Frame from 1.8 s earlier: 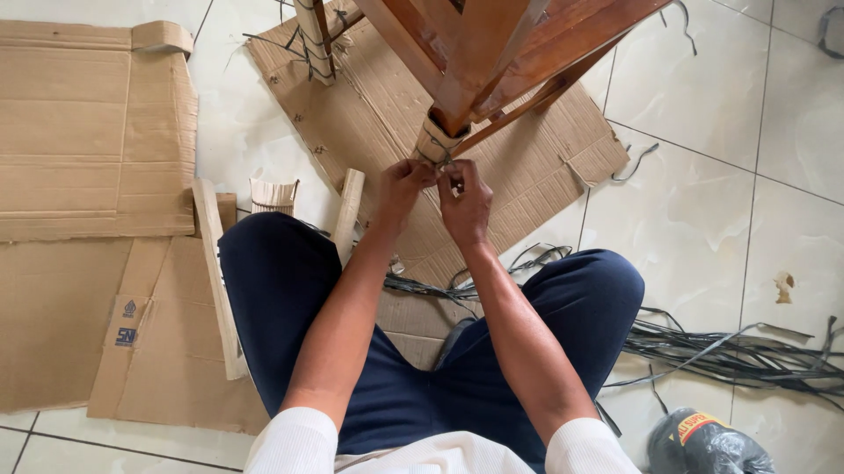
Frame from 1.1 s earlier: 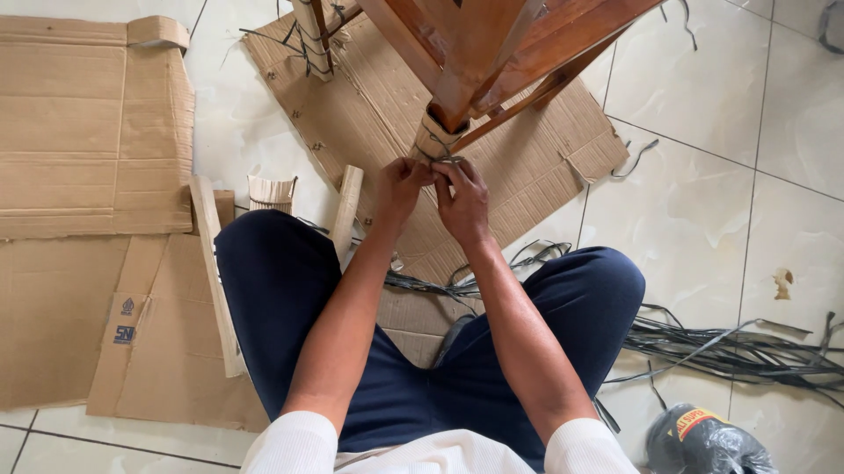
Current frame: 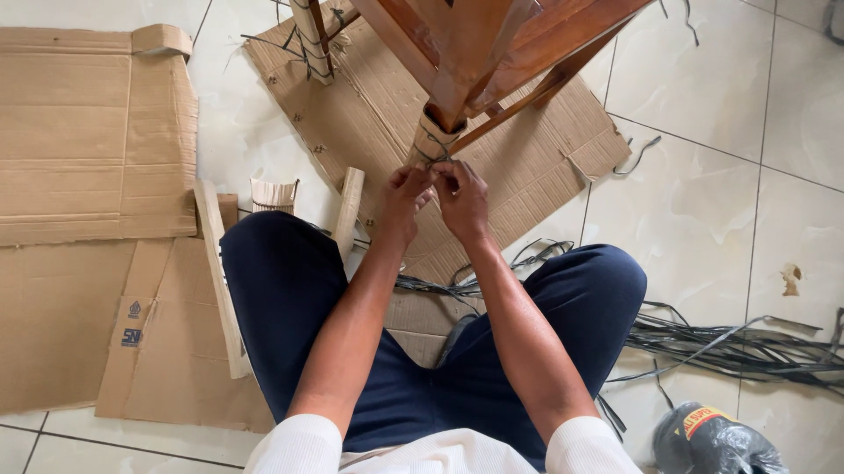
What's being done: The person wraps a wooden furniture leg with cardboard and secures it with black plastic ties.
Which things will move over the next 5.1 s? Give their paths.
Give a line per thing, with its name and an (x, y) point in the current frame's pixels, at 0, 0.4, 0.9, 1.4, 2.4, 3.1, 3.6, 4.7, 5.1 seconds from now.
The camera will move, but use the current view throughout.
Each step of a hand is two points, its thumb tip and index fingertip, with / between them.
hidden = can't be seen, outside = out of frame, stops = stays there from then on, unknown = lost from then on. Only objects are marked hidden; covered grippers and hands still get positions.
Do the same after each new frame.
black plastic tie: hidden hidden hidden hidden hidden (474, 252) (506, 216) (480, 200) (534, 176)
left hand: (420, 165)/(423, 171) (414, 159)/(419, 167) (413, 155)/(418, 162) (436, 176)/(436, 176) (485, 207)/(481, 204) (476, 237)/(473, 234) (512, 236)/(511, 225) (456, 180)/(467, 191) (405, 159)/(412, 159)
right hand: (433, 175)/(435, 167) (449, 169)/(455, 166) (452, 169)/(463, 170) (438, 200)/(440, 195) (514, 227)/(515, 228) (463, 277)/(463, 274) (524, 208)/(513, 203) (507, 207)/(509, 217) (542, 194)/(537, 203)

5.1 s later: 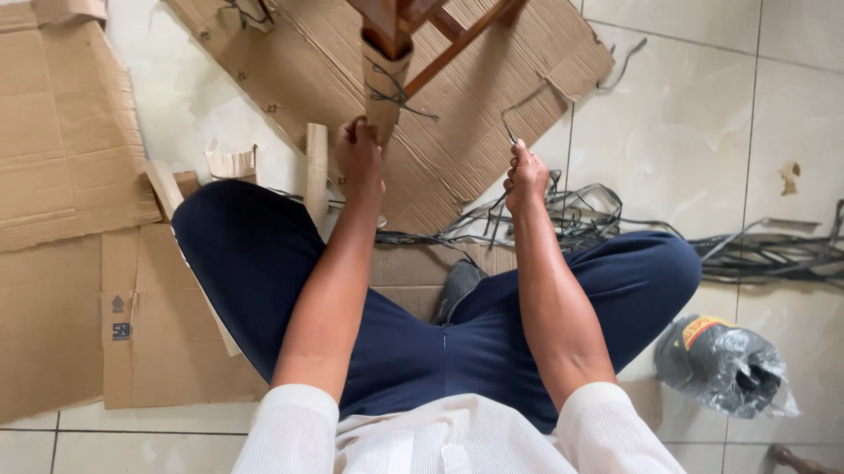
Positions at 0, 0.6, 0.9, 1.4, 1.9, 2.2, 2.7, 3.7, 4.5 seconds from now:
black plastic tie: (509, 121) (422, 96) (402, 113) (379, 135) (383, 170) stops
left hand: (361, 121)/(369, 120) (354, 94)/(362, 53) (370, 109)/(373, 99) (357, 129)/(355, 137) (372, 158)/(376, 159) (376, 166)/(376, 173) (384, 182)/(382, 182) (373, 188)/(377, 192) (377, 169)/(383, 170)
right hand: (520, 140)/(515, 151) (417, 96)/(418, 101) (431, 77)/(418, 77) (401, 132)/(399, 137) (389, 171)/(392, 173) (382, 199)/(381, 196) (387, 210)/(383, 200) (390, 179)/(386, 170) (383, 179)/(382, 173)

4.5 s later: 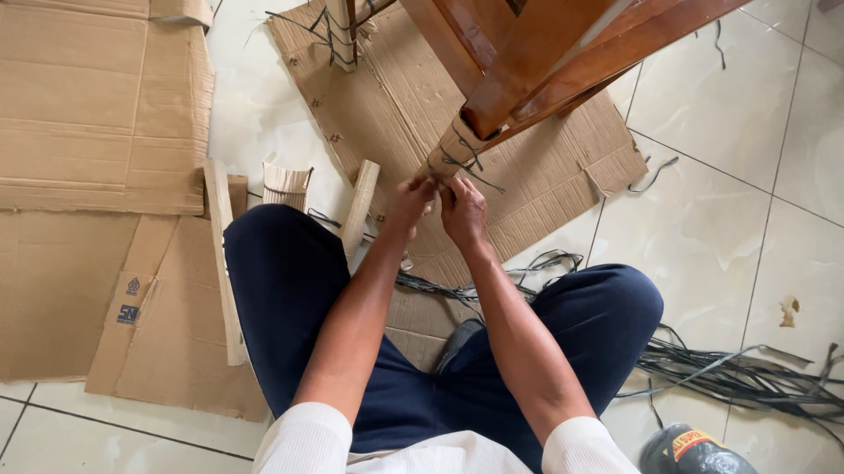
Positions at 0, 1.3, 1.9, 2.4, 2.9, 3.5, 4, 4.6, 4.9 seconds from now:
left hand: (432, 179)/(436, 182) (432, 192)/(428, 184) (420, 176)/(414, 180) (435, 194)/(437, 189) (438, 184)/(432, 182) (439, 178)/(437, 179) (439, 176)/(435, 180) (437, 177)/(440, 180) (435, 172)/(436, 173)
right hand: (443, 186)/(443, 181) (454, 188)/(458, 185) (463, 180)/(473, 179) (453, 187)/(450, 180) (442, 191)/(445, 184) (445, 189)/(440, 191) (447, 185)/(449, 182) stops

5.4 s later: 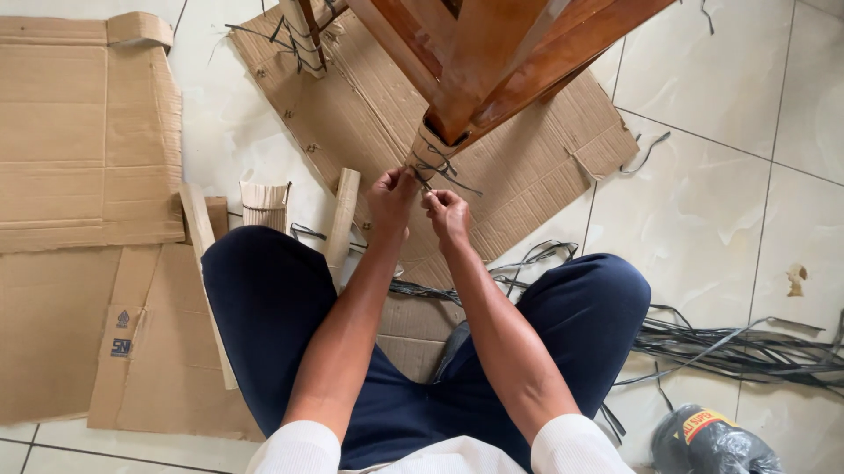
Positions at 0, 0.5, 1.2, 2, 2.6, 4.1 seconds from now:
black plastic tie: (421, 180) (432, 175) (451, 206) stops
black plastic tie: hidden hidden hidden (503, 242) (470, 221) (482, 267)
left hand: (408, 170)/(412, 170) (420, 172)/(421, 165) (446, 180)/(450, 170) (490, 206)/(488, 201) (477, 191)/(478, 200) (418, 195)/(409, 195)
right hand: (427, 192)/(426, 195) (431, 208)/(428, 206) (515, 216)/(512, 213) (508, 247)/(507, 241) (456, 269)/(457, 275) (492, 209)/(487, 206)

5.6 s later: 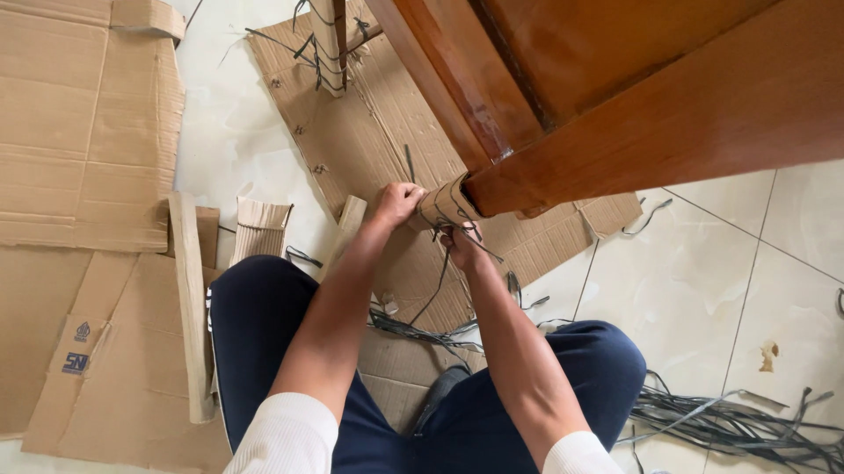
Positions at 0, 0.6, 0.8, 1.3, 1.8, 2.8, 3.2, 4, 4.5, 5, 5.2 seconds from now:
black plastic tie: (442, 257) (448, 228) (436, 229) (421, 244) (420, 252) (421, 242) (427, 237) (426, 227) (421, 220) (421, 237) (423, 233)
left hand: (424, 191)/(420, 192) (408, 215)/(399, 215) (407, 222)/(401, 223) (417, 231)/(408, 228) (424, 227)/(422, 233) (422, 242)/(418, 241) (418, 242)/(418, 234) (415, 221)/(418, 219) (417, 223)/(416, 223) (413, 240)/(411, 234) (411, 240)/(407, 233)
right hand: (451, 208)/(450, 212) (456, 224)/(452, 222) (444, 234)/(440, 232) (427, 256)/(424, 250) (423, 260)/(424, 259) (431, 233)/(436, 232) (434, 237)/(431, 229) (432, 234)/(433, 232) (429, 232)/(433, 226) (431, 241)/(431, 234) (435, 236)/(440, 235)

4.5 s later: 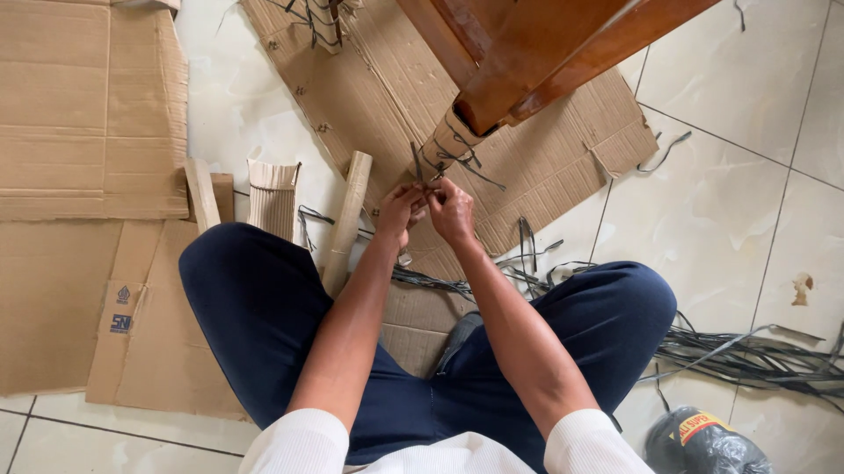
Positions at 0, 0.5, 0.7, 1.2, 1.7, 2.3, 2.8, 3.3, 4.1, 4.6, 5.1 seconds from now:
left hand: (418, 188)/(418, 188) (414, 202)/(412, 197) (411, 201)/(407, 194) (402, 192)/(396, 194) (402, 190)/(399, 194) (427, 211)/(423, 203) (419, 183)/(413, 190) (421, 188)/(421, 188) (418, 182)/(421, 187) (414, 185)/(414, 187) (406, 171)/(407, 177)
right hand: (429, 192)/(432, 186) (430, 200)/(430, 192) (435, 194)/(439, 192) (458, 179)/(461, 178) (452, 192)/(454, 184) (435, 199)/(431, 190) (428, 197)/(430, 192) (424, 199)/(429, 196) (428, 192)/(429, 186) (423, 195)/(421, 189) (445, 190)/(448, 188)

